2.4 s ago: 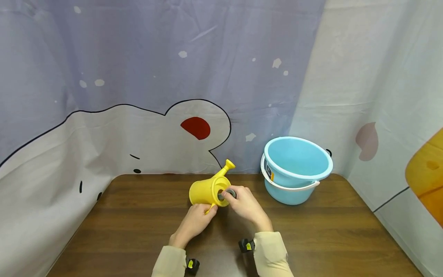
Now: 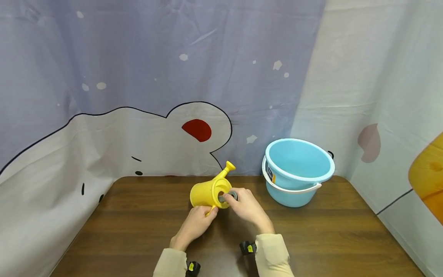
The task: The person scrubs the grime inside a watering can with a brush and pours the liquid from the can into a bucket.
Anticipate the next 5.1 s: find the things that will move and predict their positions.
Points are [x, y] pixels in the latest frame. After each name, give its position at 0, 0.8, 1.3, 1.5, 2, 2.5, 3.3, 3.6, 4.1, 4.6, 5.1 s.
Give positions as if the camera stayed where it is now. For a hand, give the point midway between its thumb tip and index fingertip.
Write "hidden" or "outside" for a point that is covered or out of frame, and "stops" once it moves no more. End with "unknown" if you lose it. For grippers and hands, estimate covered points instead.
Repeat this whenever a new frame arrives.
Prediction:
right hand: [225, 197] [228, 196] [225, 198] [226, 197] [234, 196] [226, 199] [233, 199] [233, 199] [228, 199] [227, 198] [234, 196]

